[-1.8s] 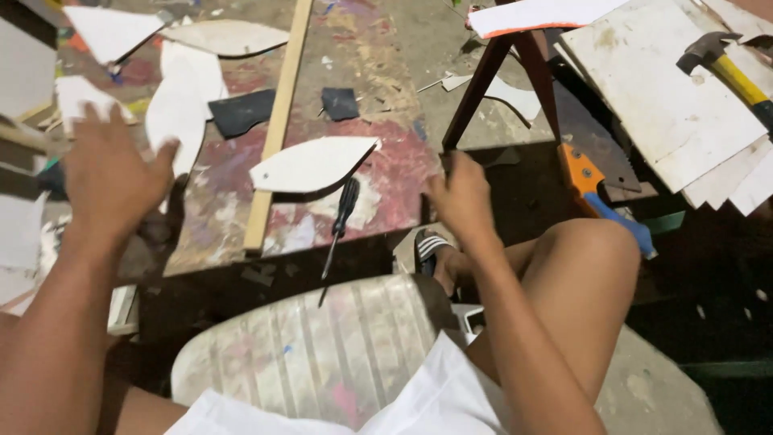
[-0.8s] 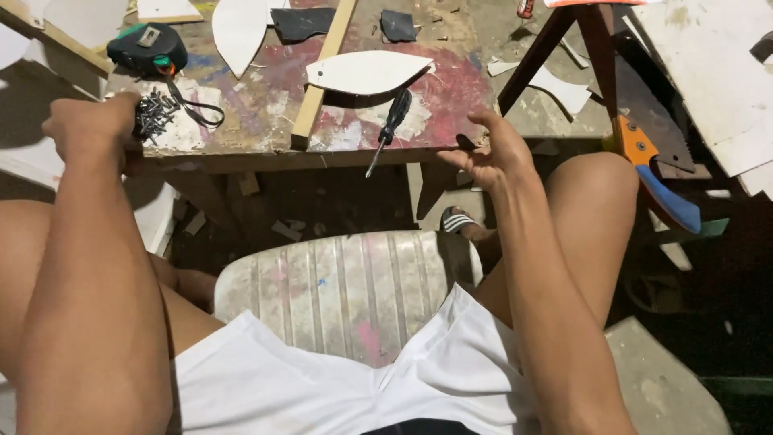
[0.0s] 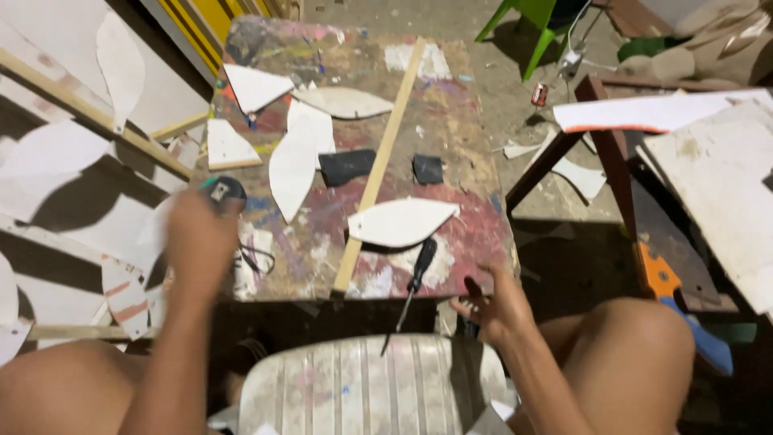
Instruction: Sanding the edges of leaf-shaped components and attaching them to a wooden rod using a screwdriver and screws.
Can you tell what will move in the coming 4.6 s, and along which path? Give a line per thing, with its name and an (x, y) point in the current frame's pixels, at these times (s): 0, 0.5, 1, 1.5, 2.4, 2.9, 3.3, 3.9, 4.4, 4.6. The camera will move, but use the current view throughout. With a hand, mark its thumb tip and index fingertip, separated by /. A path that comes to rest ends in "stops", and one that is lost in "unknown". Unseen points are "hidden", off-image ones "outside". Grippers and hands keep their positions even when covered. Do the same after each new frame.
off-white leaf-shaped cutout: (344, 103) (344, 103) (344, 103) (344, 103) (348, 91) (349, 82) (356, 61) (399, 218) (372, 189) (368, 195)
small black sandpaper square: (428, 169) (428, 169) (428, 169) (428, 169) (428, 169) (422, 164) (438, 158) (465, 171) (477, 182) (444, 206)
black screwdriver: (415, 280) (401, 261) (406, 238) (398, 205) (408, 159) stops
wooden rod with attached white leaf: (382, 163) (382, 163) (382, 163) (382, 163) (382, 163) (382, 163) (382, 163) (378, 141) (369, 110) (369, 110)
larger black sandpaper piece: (347, 167) (347, 167) (347, 167) (347, 167) (347, 167) (347, 167) (347, 167) (346, 154) (335, 121) (335, 121)
white leaf-shaped cutout: (294, 173) (287, 143) (250, 115) (300, 122) (287, 132) stops
left hand: (237, 205)/(213, 206) (285, 184)/(286, 170) (218, 128)/(234, 117) (303, 172)/(299, 172) (340, 118)/(328, 89) (343, 78)/(348, 72) (336, 84)/(336, 77) (381, 235)/(383, 239) (364, 217)/(363, 217) (358, 237)/(369, 223)
right hand: (479, 265)/(488, 265) (401, 287)/(416, 279) (463, 265)/(442, 256) (447, 240)/(432, 242) (434, 182)/(435, 185) (423, 163)/(420, 157) (445, 142)/(435, 153) (463, 160)/(458, 157) (471, 185)/(464, 177) (444, 207)/(435, 202)

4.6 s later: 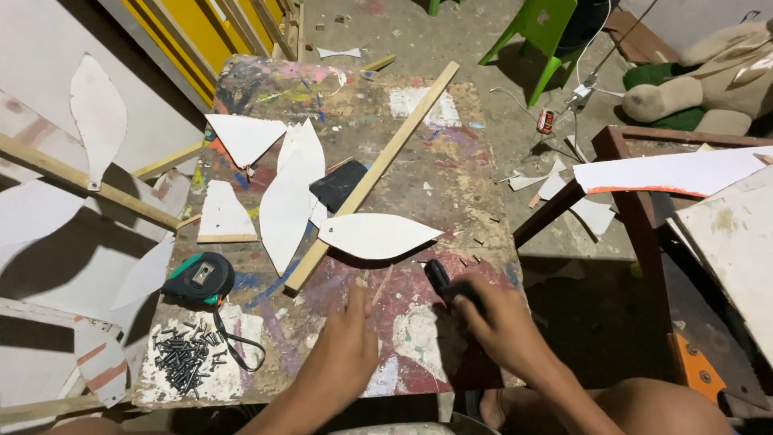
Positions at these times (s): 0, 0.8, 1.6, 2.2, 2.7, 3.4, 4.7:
off-white leaf-shaped cutout: (376, 294) (380, 329) (360, 349) (367, 348) (371, 349) (384, 340) (353, 333)
left hand: (363, 334)/(375, 317) (372, 365)/(377, 326) (369, 357)/(370, 338) (372, 360)/(372, 339) (374, 362)/(374, 354) (379, 373)/(373, 373) (345, 363)/(352, 321)
right hand: (461, 299)/(449, 289) (404, 342)/(403, 294) (381, 348)/(364, 324) (389, 349)/(373, 321) (386, 351)/(374, 323) (419, 317)/(407, 290) (400, 320)/(390, 288)

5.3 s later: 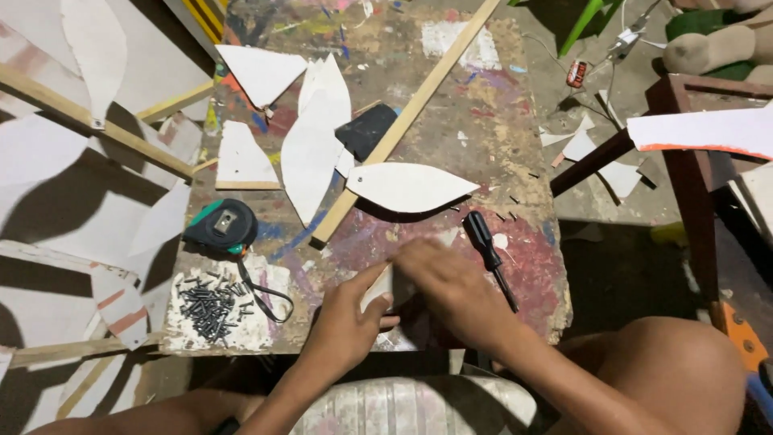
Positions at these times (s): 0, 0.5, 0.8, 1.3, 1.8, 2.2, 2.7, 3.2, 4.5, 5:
off-white leaf-shaped cutout: (382, 290) (406, 278) (403, 285) (399, 287) (400, 289) (401, 269) (388, 339) (390, 353) (400, 370) (410, 360)
small black sandpaper square: hidden hidden hidden hidden hidden (456, 259) (446, 276) (429, 269) hidden hidden
left hand: (390, 294)/(397, 259) (395, 296)/(405, 272) (397, 298)/(407, 274) (401, 296)/(411, 278) (402, 297)/(416, 308) (372, 257)/(355, 283) (394, 260)/(391, 258) (403, 267)/(412, 285) (416, 277)/(411, 326) (421, 281)/(414, 329)
right hand: (429, 274)/(396, 255) (432, 281)/(426, 240) (433, 285)/(423, 252) (428, 285)/(417, 259) (420, 294)/(420, 268) (456, 261)/(438, 258) (453, 276)/(442, 261) (441, 281)/(424, 250) (436, 315)/(432, 300) (486, 273)/(466, 248)

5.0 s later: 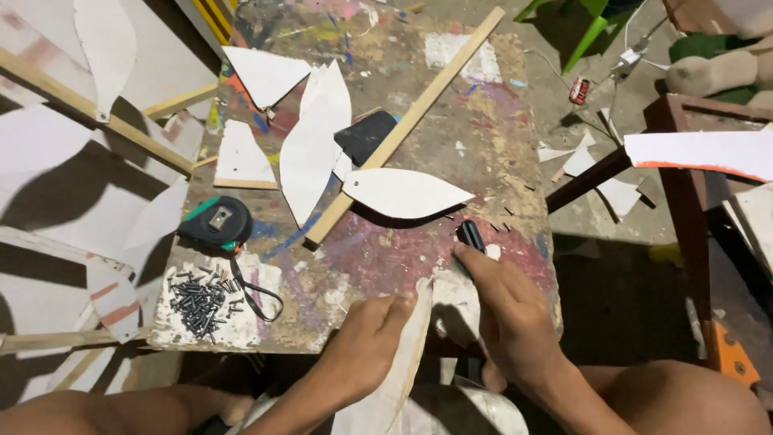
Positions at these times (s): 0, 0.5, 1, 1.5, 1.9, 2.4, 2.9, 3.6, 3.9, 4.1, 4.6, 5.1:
off-white leaf-shaped cutout: (396, 369) (404, 361) (409, 357) (366, 345) (343, 353) (385, 367) (360, 353) (374, 376) (373, 379) (368, 381) stops
small black sandpaper square: hidden (425, 269) (400, 258) (400, 258) (394, 254) (431, 264) (436, 274) (398, 319) (387, 369) (393, 328) (383, 341) (384, 357)
left hand: (410, 289)/(401, 338) (416, 315)/(399, 328) (425, 315)/(407, 308) (380, 268)/(370, 303) (375, 275)/(393, 305) (386, 337)/(407, 300) (361, 293)/(382, 310) (364, 336)/(374, 373) (368, 333)/(375, 373) (367, 334)/(368, 375) (378, 346)/(372, 373) (379, 373)/(373, 377)
right hand: (474, 283)/(455, 257) (447, 300)/(445, 245) (445, 311)/(449, 299) (438, 319)/(446, 337) (403, 284)/(401, 253) (411, 274)/(416, 245) (441, 272)/(429, 260) (415, 322)/(385, 298) (392, 375)/(380, 329) (409, 338)/(383, 309) (392, 348)/(370, 321) (388, 360)/(365, 327)

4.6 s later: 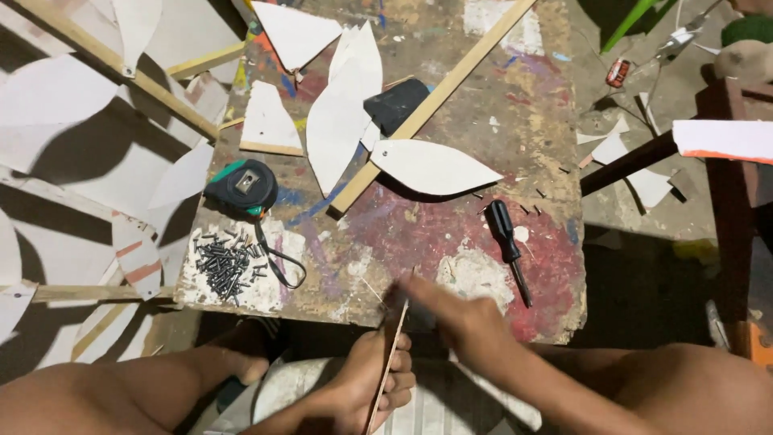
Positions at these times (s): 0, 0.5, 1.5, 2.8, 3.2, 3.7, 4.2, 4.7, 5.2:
off-white leaf-shaped cutout: (389, 356) (386, 354) (377, 352) (383, 349) (393, 339) (387, 337) (387, 339) (386, 314) (389, 307)
small black sandpaper square: (411, 314) (412, 330) (393, 343) (393, 339) (396, 326) (410, 313) (411, 291) (454, 259) (459, 271)
left hand: (400, 319)/(393, 345) (399, 346)/(394, 349) (395, 334)/(390, 331) (390, 313)/(397, 325) (395, 314)/(396, 328) (392, 311)/(392, 324) (390, 298)/(396, 325) (374, 265)/(407, 309) (399, 315)/(380, 294)
right hand: (416, 322)/(397, 294) (412, 334)/(393, 299) (427, 311)/(389, 269) (391, 329)/(381, 315) (387, 325)/(379, 298) (420, 307)/(399, 277) (417, 307)/(402, 266) (454, 268)/(441, 253) (455, 272)/(449, 274)

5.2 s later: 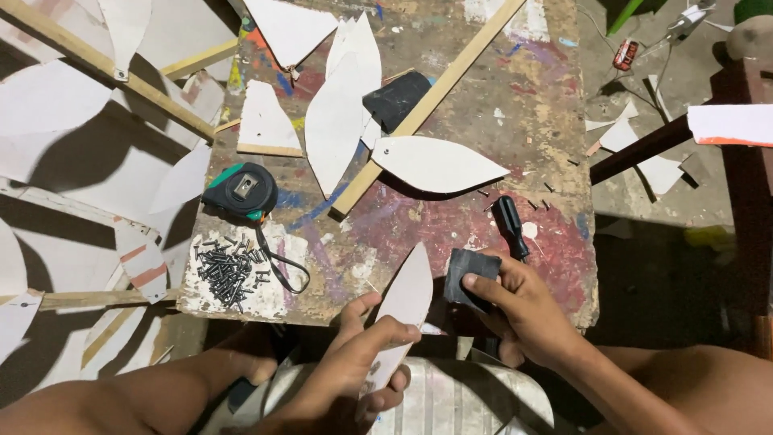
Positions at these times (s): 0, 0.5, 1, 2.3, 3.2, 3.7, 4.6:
off-white leaf-shaped cutout: (399, 317) (403, 325) (407, 322) (402, 331) (409, 349) (421, 338) (435, 339)
small black sandpaper square: (471, 278) (484, 281) (474, 284) hidden (416, 351) (424, 333) (439, 300)
left hand: (409, 326)/(389, 302) (411, 334)/(395, 299) (412, 332)/(401, 297) (402, 309)/(402, 322) (398, 327)/(413, 322) (404, 329)/(417, 314) (428, 343)/(441, 336)
right hand: (466, 278)/(460, 280) (480, 283)/(473, 277) (510, 259)/(459, 269) (421, 312)/(407, 296) (430, 375)/(409, 334) (447, 310)/(435, 270) (453, 325)/(436, 283)

